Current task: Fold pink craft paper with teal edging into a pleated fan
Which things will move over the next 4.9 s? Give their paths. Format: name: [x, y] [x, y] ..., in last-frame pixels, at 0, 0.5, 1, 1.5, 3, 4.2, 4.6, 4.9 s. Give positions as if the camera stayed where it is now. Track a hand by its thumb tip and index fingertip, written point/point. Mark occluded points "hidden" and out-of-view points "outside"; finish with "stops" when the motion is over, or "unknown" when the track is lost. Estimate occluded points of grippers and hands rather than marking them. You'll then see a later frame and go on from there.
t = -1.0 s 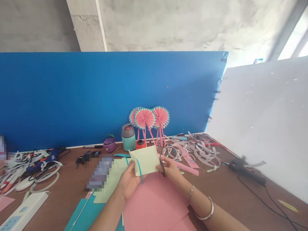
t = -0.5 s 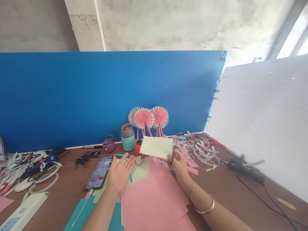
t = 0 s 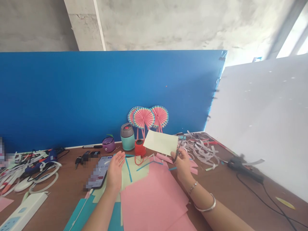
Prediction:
small pale green paper piece: [161, 142] [161, 144] [163, 149] [161, 151] [118, 151] [114, 150] [114, 152] [107, 151]
black-handled scissors: [178, 150] [178, 151] [178, 150] [178, 150] [135, 169] [134, 155] [147, 146] [128, 153]
left hand: [115, 156]/[120, 152] [115, 157]/[118, 154] [137, 169]/[138, 162] [139, 174]/[140, 170] [110, 161]/[106, 156] [106, 161]/[101, 157] [107, 162]/[97, 158] [102, 161]/[89, 160]
right hand: [172, 153]/[174, 150] [172, 153]/[174, 151] [176, 153]/[175, 149] [175, 154]/[175, 151] [145, 171]/[141, 171] [140, 159]/[139, 158] [144, 151]/[144, 151] [128, 156]/[128, 151]

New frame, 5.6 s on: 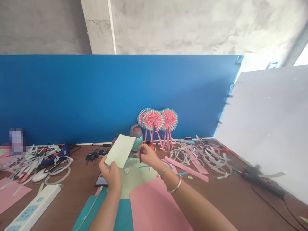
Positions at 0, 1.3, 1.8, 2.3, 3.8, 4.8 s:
small pale green paper piece: [120, 151] [136, 159] [135, 162] stops
thin white tape roll: hidden hidden hidden hidden [185, 159] [157, 166]
left hand: [115, 162]/[105, 155] [124, 161]/[121, 157] [150, 174]/[155, 172] [172, 217]/[179, 205] [160, 181]/[167, 175] [151, 169]/[153, 165]

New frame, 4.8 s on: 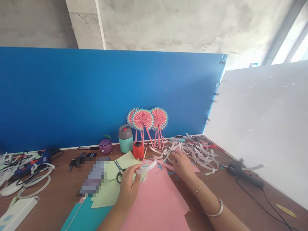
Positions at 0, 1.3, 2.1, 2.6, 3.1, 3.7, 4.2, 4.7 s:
thin white tape roll: [146, 167] [153, 169] [153, 174] [152, 168] [153, 167] [168, 160] [169, 170] [171, 173]
white tape strip: hidden hidden hidden hidden hidden [148, 167] [149, 178] [150, 184]
left hand: [139, 171]/[142, 166] [145, 179]/[150, 169] [146, 181]/[153, 173] [142, 175]/[145, 164] [144, 174]/[146, 174] [135, 167]/[135, 169] [129, 180]/[128, 181] [126, 187]/[126, 189]
right hand: [175, 159]/[171, 154] [154, 182]/[160, 185] [154, 181]/[154, 186] [156, 178]/[156, 182] [154, 178]/[152, 180] [164, 165]/[162, 171] [177, 176]/[179, 184] [180, 181]/[185, 187]

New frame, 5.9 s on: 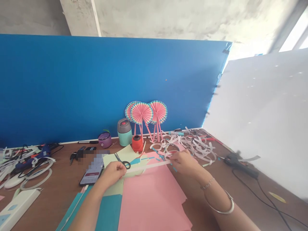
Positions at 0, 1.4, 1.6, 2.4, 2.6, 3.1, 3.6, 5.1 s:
thin white tape roll: [172, 156] hidden [172, 149] stops
white tape strip: [148, 166] [136, 152] [135, 156] [145, 161] [145, 161] [142, 167] [149, 170] [144, 164]
left hand: [125, 171]/[125, 174] [121, 156]/[121, 158] [126, 156]/[125, 160] [126, 163]/[122, 166] [125, 165]/[124, 170] [124, 173]/[127, 178] [127, 171]/[129, 177] [130, 163]/[128, 170]

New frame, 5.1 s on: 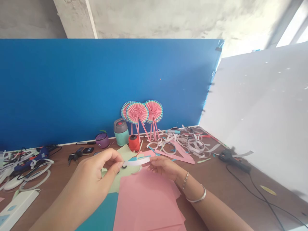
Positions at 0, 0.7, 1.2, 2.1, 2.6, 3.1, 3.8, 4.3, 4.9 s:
white tape strip: [137, 162] [135, 163] [141, 172] [143, 175] stops
left hand: [121, 161]/[120, 168] [111, 162]/[110, 166] [119, 174]/[118, 175] [120, 178]/[121, 181] [120, 178]/[121, 181] [120, 179]/[121, 182] [120, 179]/[121, 182] [119, 178]/[122, 175] [119, 179]/[122, 180]
right hand: [151, 163]/[146, 161] [158, 165]/[153, 161] [166, 170]/[166, 172] [167, 173]/[166, 174] [166, 172]/[166, 173] [166, 172]/[166, 172] [167, 174]/[166, 174] [169, 174]/[166, 168] [166, 161]/[166, 163]

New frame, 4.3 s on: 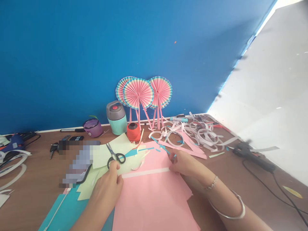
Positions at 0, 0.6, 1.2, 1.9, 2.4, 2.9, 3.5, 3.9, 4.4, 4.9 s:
white tape strip: [146, 172] [147, 172] [147, 172] [151, 171] [149, 171] [145, 166] [144, 164] [144, 163] [147, 153] [148, 155]
pink paper sheet: [152, 202] [152, 202] [152, 202] [152, 202] [160, 201] [153, 195] [155, 192] [154, 192] [156, 181] [155, 191]
left hand: [116, 177]/[120, 172] [115, 178]/[120, 179] [142, 195]/[144, 173] [142, 196]/[141, 175] [142, 192]/[137, 168] [128, 170]/[127, 168] [125, 166]/[123, 176] [127, 168]/[125, 172] [127, 168]/[128, 169] [127, 170]/[125, 174]
right hand: [177, 170]/[172, 163] [173, 156]/[173, 157] [153, 198]/[142, 173] [183, 181]/[183, 184] [167, 170]/[163, 170] [167, 169]/[165, 170] [163, 161]/[166, 164] [165, 160]/[166, 163] [165, 151]/[171, 156] [173, 145]/[178, 151]

